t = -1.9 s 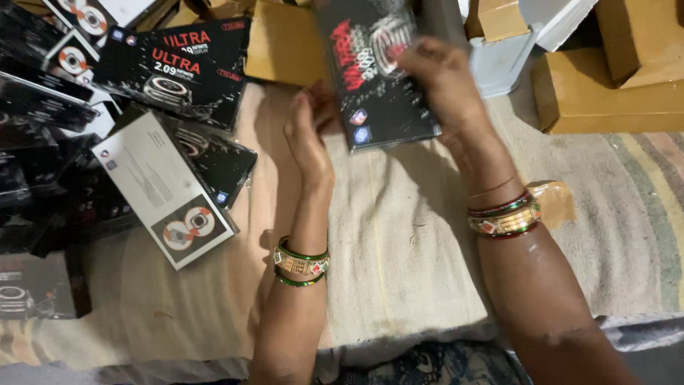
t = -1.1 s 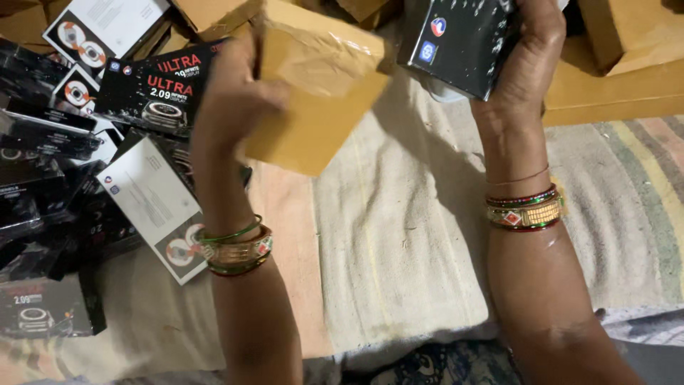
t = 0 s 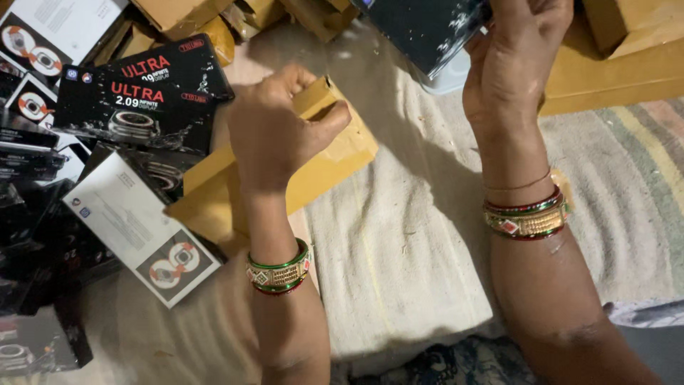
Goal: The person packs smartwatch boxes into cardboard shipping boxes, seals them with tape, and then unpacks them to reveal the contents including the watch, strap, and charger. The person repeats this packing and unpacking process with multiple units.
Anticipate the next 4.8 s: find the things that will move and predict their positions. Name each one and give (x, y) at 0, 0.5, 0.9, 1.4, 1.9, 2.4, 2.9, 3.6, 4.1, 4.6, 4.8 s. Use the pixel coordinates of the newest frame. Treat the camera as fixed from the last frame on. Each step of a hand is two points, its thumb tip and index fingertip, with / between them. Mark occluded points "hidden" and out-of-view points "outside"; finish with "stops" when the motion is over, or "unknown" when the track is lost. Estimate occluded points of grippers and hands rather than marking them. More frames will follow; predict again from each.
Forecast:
black smartwatch box: (430, 19) (411, 29) (368, 40) (332, 40) (321, 40) (322, 47) (339, 54) (331, 60) (305, 74) (268, 102) (268, 101)
brown cardboard shipping box: (280, 171) (279, 164) (272, 161) (257, 163) (257, 164) (257, 165) (257, 164) (255, 173) (257, 166) (251, 159) (251, 159)
left hand: (338, 98)/(312, 88) (302, 83)/(280, 79) (292, 67)/(266, 84) (226, 56)/(234, 80) (230, 70)/(235, 78) (223, 74)/(231, 76) (236, 70)/(235, 69) (225, 71)/(233, 76) (223, 63)/(230, 73) (208, 59)/(219, 72) (223, 66)/(221, 73)
right hand: outside/(519, 11) outside/(483, 8) (428, 5)/(446, 9) (346, 54)/(381, 20) (343, 55)/(367, 30) (348, 67)/(365, 37) (366, 61)/(381, 25) (349, 89)/(362, 55) (352, 81)/(383, 22) (304, 144)/(287, 103) (302, 151)/(280, 106)

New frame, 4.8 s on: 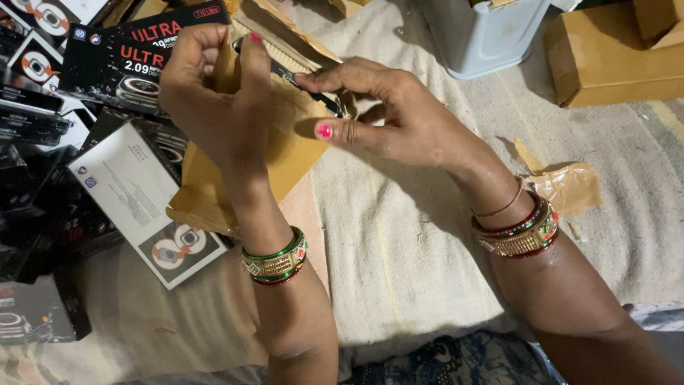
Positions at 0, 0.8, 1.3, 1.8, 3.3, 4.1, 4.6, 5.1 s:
black smartwatch box: (289, 77) (323, 12) (330, 38) (337, 65) (317, 83) (345, 80) (340, 81) (340, 60)
brown cardboard shipping box: (267, 139) (337, 99) (337, 99) (331, 114) (325, 121) (331, 121) (329, 124) (338, 115)
left hand: (242, 35)/(239, 43) (254, 8)/(271, 17) (265, 40)/(266, 29) (259, 52)/(238, 21) (269, 80)/(256, 63) (302, 99)/(303, 72) (299, 114)/(308, 90) (326, 87)/(312, 68)
right hand: (323, 133)/(302, 83) (379, 48)/(396, 3) (407, 14)/(401, 13) (372, 17)/(379, 23) (341, 41)/(327, 28) (394, 34)/(350, 36) (382, 34)/(348, 29) (374, 63)/(349, 14)

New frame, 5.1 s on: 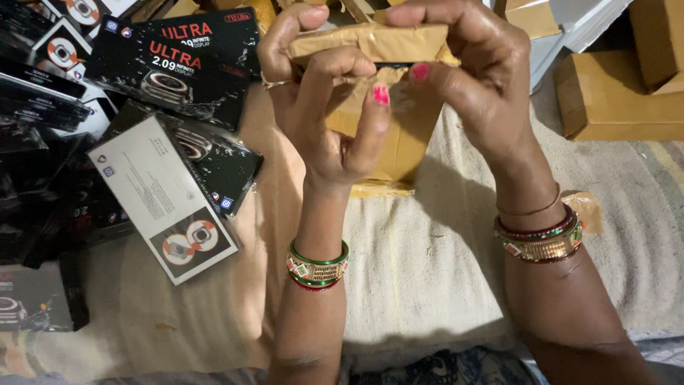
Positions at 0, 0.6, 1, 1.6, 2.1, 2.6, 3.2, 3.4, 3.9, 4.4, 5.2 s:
black smartwatch box: (390, 65) (391, 38) (402, 35) (403, 53) (414, 54) hidden hidden hidden hidden hidden (284, 19)
brown cardboard shipping box: (379, 118) (383, 109) (390, 98) (391, 107) (397, 107) (389, 107) (385, 110) (385, 108) (381, 109) (355, 100) (330, 91)
left hand: (374, 90)/(361, 70) (389, 88)/(368, 43) (383, 78)/(368, 49) (396, 99)/(372, 51) (410, 102)/(380, 61) (374, 51)/(359, 44) (361, 60)/(338, 60) (341, 50)/(301, 47) (334, 71)/(332, 52) (302, 53)/(282, 41) (223, 46)/(243, 11)
right hand: (422, 71)/(404, 22) (434, 37)/outside (426, 27)/outside (447, 47)/(416, 8) (450, 60)/(429, 4) (439, 52)/(426, 20) (427, 44)/(426, 24) (417, 43)/(419, 26) (417, 63)/(415, 46) (417, 42)/(417, 37) (365, 56)/(361, 29)

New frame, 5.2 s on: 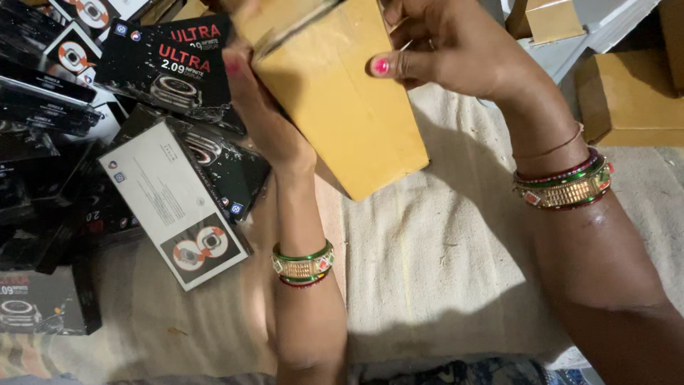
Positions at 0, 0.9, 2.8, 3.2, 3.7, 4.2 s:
black smartwatch box: (299, 28) hidden (377, 43) (376, 54) (383, 59) (359, 54)
brown cardboard shipping box: (344, 98) (385, 107) (388, 106) (387, 113) (392, 117) (387, 110)
left hand: (239, 56)/(258, 20) (356, 62)/(287, 36) (337, 70)/(301, 16) (321, 65)/(317, 45) (331, 56)/(344, 65) (309, 65)/(302, 17)
right hand: (381, 63)/(377, 36) (432, 6)/(425, 4) outside/(443, 1) (433, 49)/(430, 19) (419, 25)/(433, 23) (434, 37)/(426, 20)

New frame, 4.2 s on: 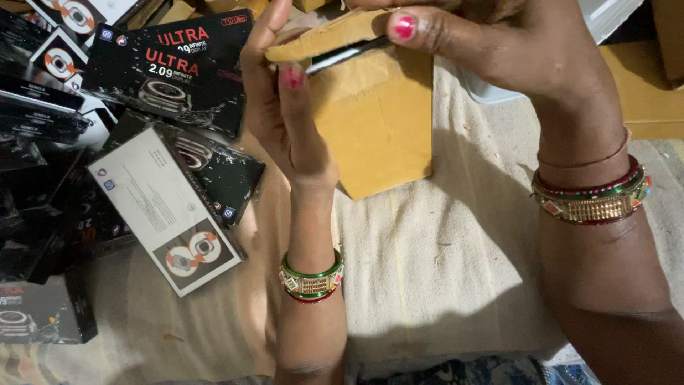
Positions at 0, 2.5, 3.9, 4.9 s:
brown cardboard shipping box: (372, 112) (377, 119) (370, 126) (376, 118)
left hand: (288, 69)/(279, 19) (335, 74)/(308, 94) (309, 91)/(313, 72) (396, 89)/(348, 76)
right hand: (416, 35)/(408, 17) (402, 2)/(393, 8) (401, 44)/(410, 30) (407, 43)/(406, 17)

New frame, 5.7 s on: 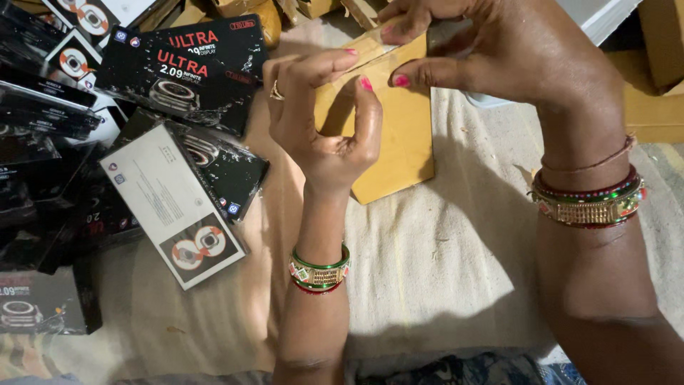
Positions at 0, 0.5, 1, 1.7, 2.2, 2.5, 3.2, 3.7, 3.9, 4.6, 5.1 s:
brown cardboard shipping box: (379, 120) (376, 125) (356, 103) (382, 119) (382, 119) (382, 119) (364, 126) (408, 125) (443, 109) (454, 132) (454, 132)
piece of brown tape: hidden hidden hidden (541, 18) (538, 40) (539, 46) (552, 43) (579, 55) (618, 2) (463, 53) (494, 104)
left hand: (358, 82)/(345, 63) (365, 71)/(346, 69) (323, 59)/(295, 30) (500, 62)/outside (482, 42)/outside (434, 49)/outside (329, 80)/(298, 86) (362, 79)/(342, 51) (402, 80)/(373, 37) (446, 91)/(410, 66) (452, 118)/(411, 73)
right hand: (404, 78)/(391, 25) (394, 75)/(398, 48) outside outside/(568, 2) (532, 38)/(542, 48) (534, 61)/(551, 44) (534, 58)/(553, 65) (567, 60)/(590, 61) (605, 15)/(591, 32) (478, 83)/(533, 32) (509, 101)/(521, 79)

